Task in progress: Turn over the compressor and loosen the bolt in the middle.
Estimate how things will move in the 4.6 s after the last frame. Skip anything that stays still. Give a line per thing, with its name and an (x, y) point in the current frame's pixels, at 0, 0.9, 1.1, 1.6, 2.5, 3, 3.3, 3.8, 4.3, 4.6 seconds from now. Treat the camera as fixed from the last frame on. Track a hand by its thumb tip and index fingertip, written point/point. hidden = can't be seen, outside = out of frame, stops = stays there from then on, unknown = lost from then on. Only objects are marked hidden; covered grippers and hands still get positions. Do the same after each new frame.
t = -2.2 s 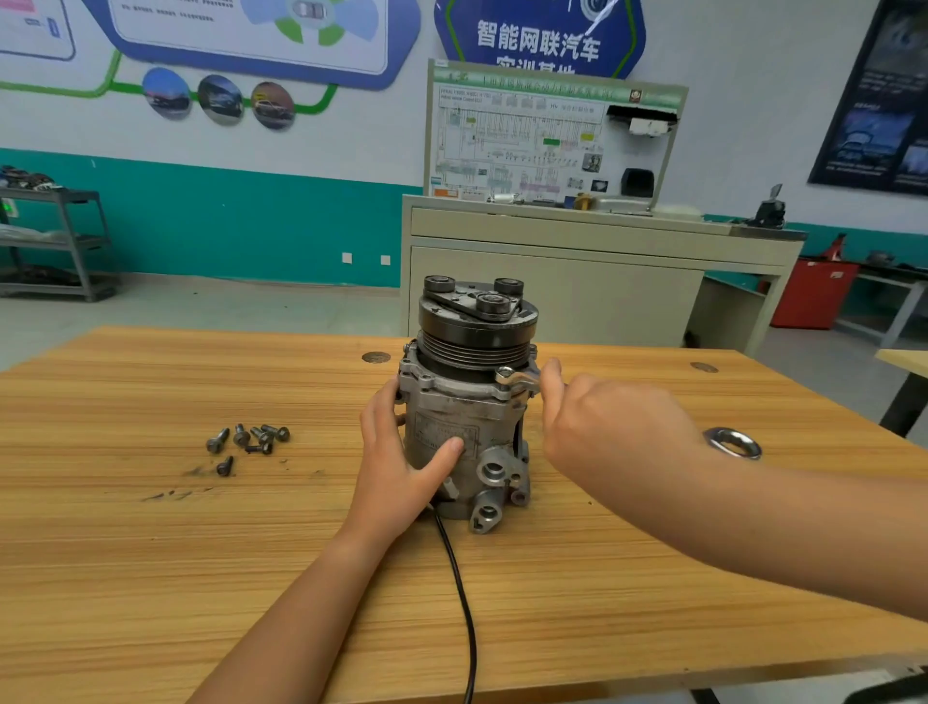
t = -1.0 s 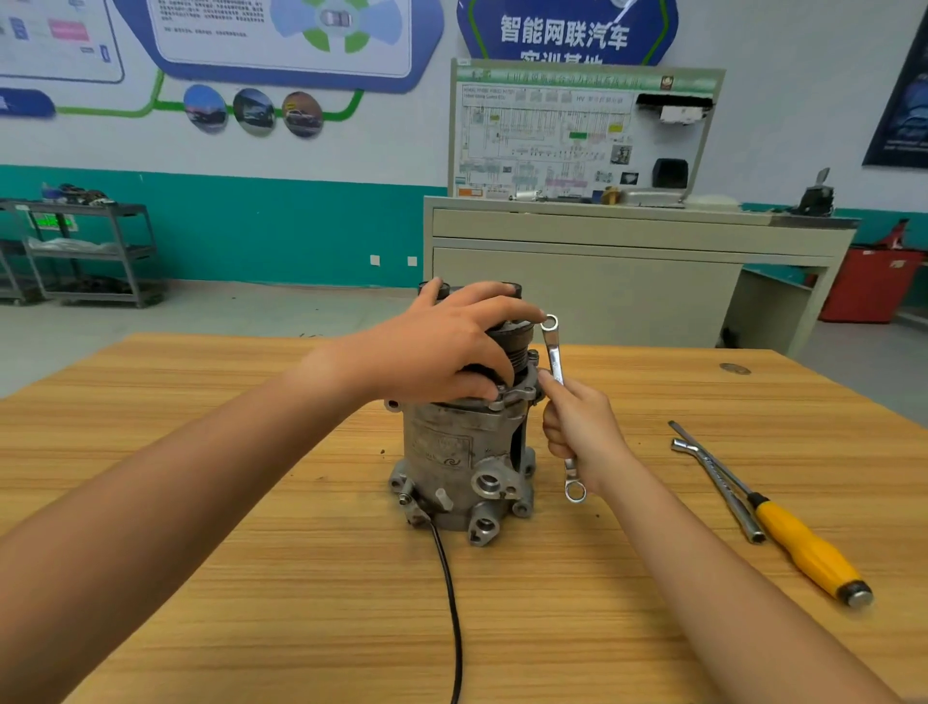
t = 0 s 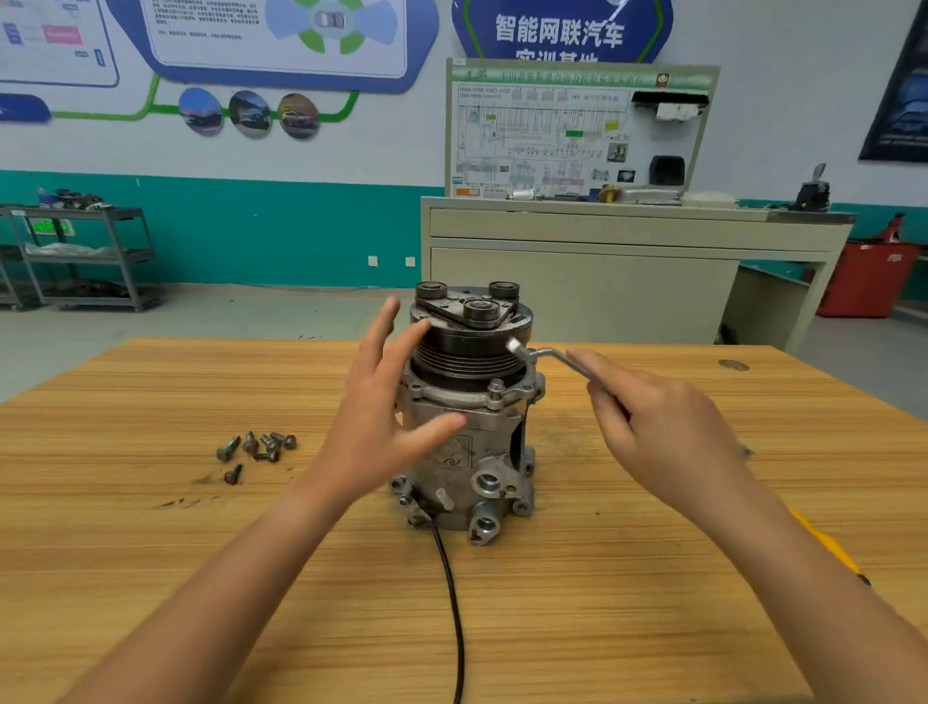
silver double ring wrench: (616, 389) (608, 355) (556, 348) (621, 410) (626, 362) (603, 363) (636, 420) (515, 530) (636, 403) (620, 411)
left hand: (472, 414)/(434, 316) (433, 433)/(372, 359) (441, 442)/(398, 369) (423, 429)/(377, 370) (410, 426)/(367, 373) (419, 436)/(393, 383) (418, 434)/(390, 382) (412, 432)/(388, 386) stops
right hand: (590, 385)/(560, 340) (592, 358)/(551, 341) (586, 368)/(559, 360) (571, 395)/(556, 367) (611, 368)/(558, 348) (581, 366)/(570, 329) (604, 405)/(555, 351) (485, 529)/(460, 510) (576, 380)/(540, 342) (586, 400)/(543, 366)

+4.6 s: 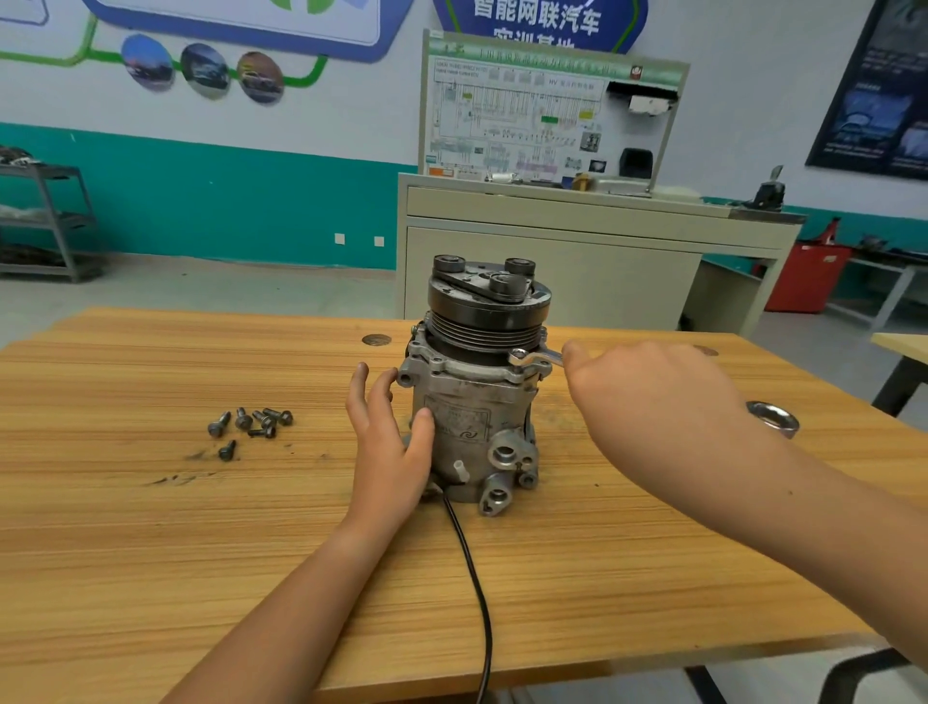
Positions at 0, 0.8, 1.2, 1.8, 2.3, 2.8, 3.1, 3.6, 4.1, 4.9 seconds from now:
silver double ring wrench: (645, 385) (613, 323) (575, 377) (565, 378) (563, 382) (562, 384) (565, 385) (579, 395) (588, 412) (595, 439)
small steel bolt: (516, 360) (516, 360) (516, 362) (523, 360) (523, 357) (529, 347) (453, 276) (191, 460) (212, 447) (212, 447)
left hand: (422, 403)/(395, 361) (425, 385)/(411, 345) (514, 358)/(530, 349) (525, 359)/(527, 351) (525, 361)/(518, 353) (533, 350)/(519, 342) (442, 289)/(443, 273) (200, 466)/(184, 462) (228, 414)/(212, 396) (495, 378)/(459, 288)
right hand: (614, 373)/(567, 341) (595, 318)/(580, 296) (548, 345)/(553, 359) (538, 352)/(544, 360) (539, 352)/(539, 360) (539, 351)/(537, 359) (542, 353)/(538, 361) (552, 364)/(561, 372) (558, 376)/(562, 377) (558, 404)/(555, 412)

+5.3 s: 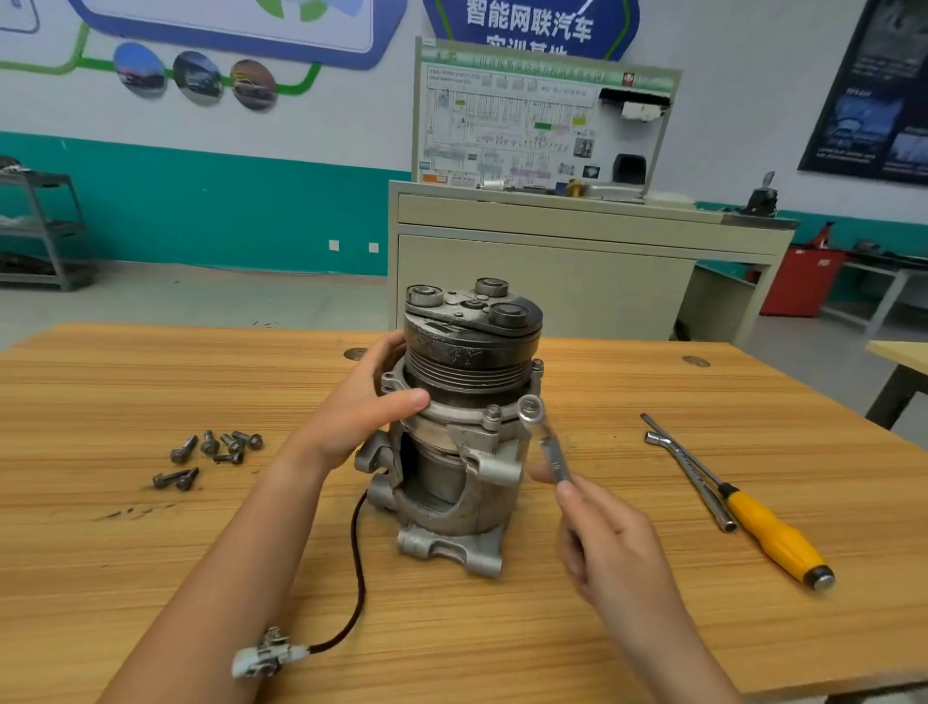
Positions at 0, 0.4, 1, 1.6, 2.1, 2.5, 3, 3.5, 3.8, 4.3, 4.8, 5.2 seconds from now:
silver double ring wrench: (568, 491) (640, 460) (654, 448) (550, 359) (663, 454) (660, 451) (632, 471) (649, 394) (557, 362) (645, 457) (638, 450) (645, 458)
left hand: (438, 403)/(431, 333) (438, 407)/(411, 324) (437, 407)/(407, 321) (434, 407)/(396, 318) (439, 406)/(399, 333) (443, 411)/(398, 333) (440, 414)/(402, 331) (438, 415)/(394, 321) (439, 414)/(383, 316) (439, 410)/(385, 318) (438, 408)/(388, 317) (437, 408)/(393, 320)
right hand: (550, 479)/(514, 464) (592, 434)/(560, 361) (586, 432)/(530, 351) (569, 349)/(546, 350) (616, 441)/(567, 369) (581, 456)/(577, 431) (623, 479)/(547, 375) (621, 394)/(553, 355) (575, 363)/(554, 358) (613, 464)/(577, 397) (632, 446)/(561, 366) (628, 453)/(562, 375)

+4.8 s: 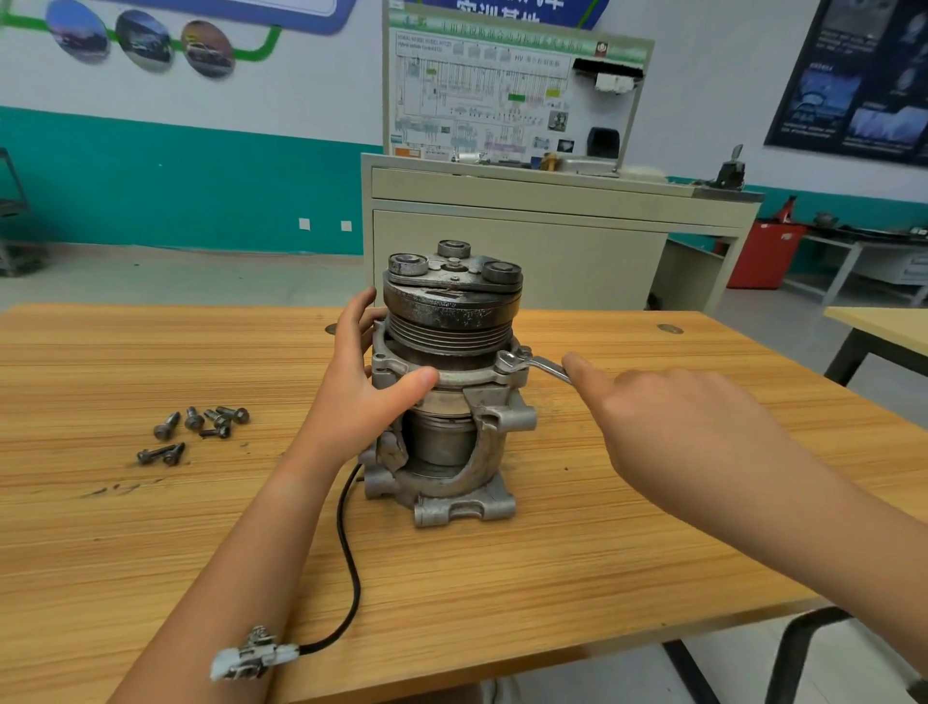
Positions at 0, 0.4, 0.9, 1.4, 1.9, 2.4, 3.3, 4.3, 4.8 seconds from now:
silver double ring wrench: (624, 399) (631, 404) (636, 347) (605, 314) (624, 397) (643, 393) (589, 329) (646, 365) (541, 331)
right hand: (618, 395)/(550, 323) (615, 401)/(552, 331) (605, 340)/(536, 307) (586, 314)/(572, 258) (606, 396)/(548, 324) (626, 389)/(537, 311) (584, 332)/(553, 299) (613, 363)/(542, 307) (552, 348)/(533, 331)

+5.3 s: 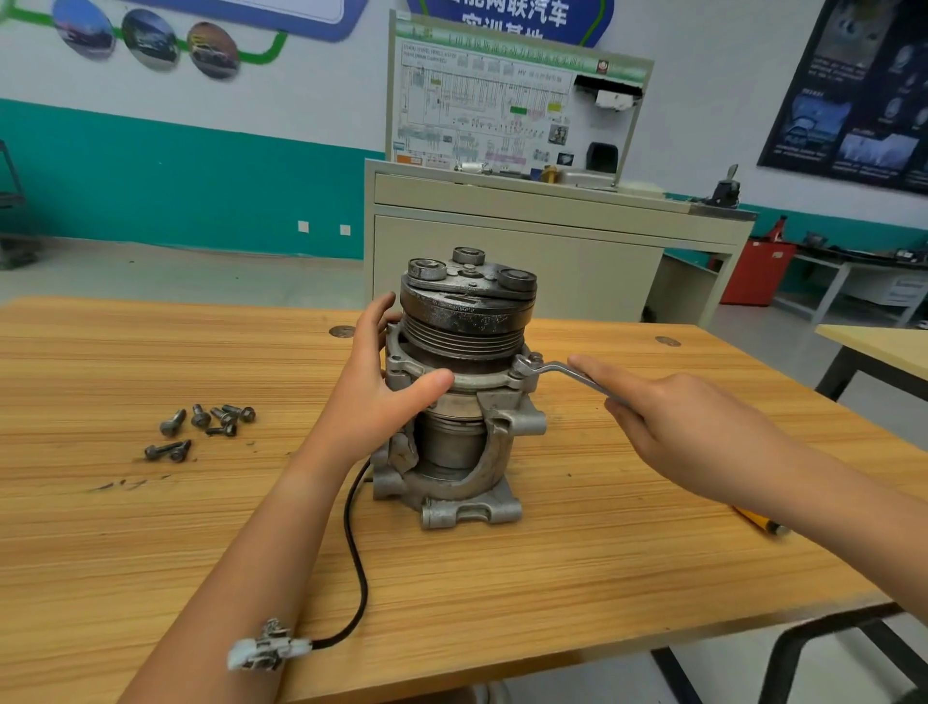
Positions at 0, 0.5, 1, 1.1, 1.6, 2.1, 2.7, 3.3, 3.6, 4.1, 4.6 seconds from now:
silver double ring wrench: (638, 404) (660, 397) (636, 349) (600, 334) (627, 345) (652, 405) (646, 371) (621, 301) (644, 405) (652, 380) (548, 327)
right hand: (603, 388)/(561, 329) (626, 387)/(578, 330) (604, 361)/(555, 304) (600, 347)/(556, 308) (606, 358)/(587, 298) (620, 393)/(554, 321) (610, 359)/(593, 355) (592, 301)/(595, 303) (594, 394)/(573, 388) (591, 377)/(573, 341) (567, 323)/(532, 308)

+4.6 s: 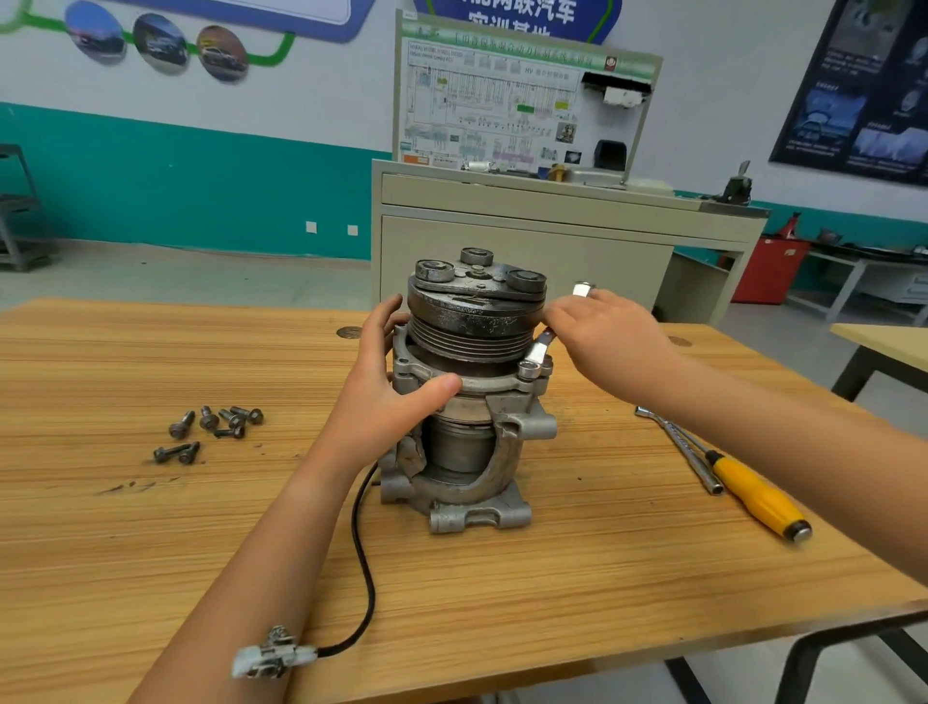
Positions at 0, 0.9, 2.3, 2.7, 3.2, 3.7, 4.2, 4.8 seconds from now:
silver double ring wrench: (558, 328) (670, 411) (668, 409) (667, 396) (673, 400) (644, 429) (563, 339) (662, 400)
right hand: (577, 324)/(542, 309) (642, 400)/(586, 343) (637, 397)/(595, 349) (642, 388)/(580, 336) (656, 393)/(588, 330) (689, 461)/(647, 439) (585, 336)/(566, 335) (626, 384)/(580, 330)

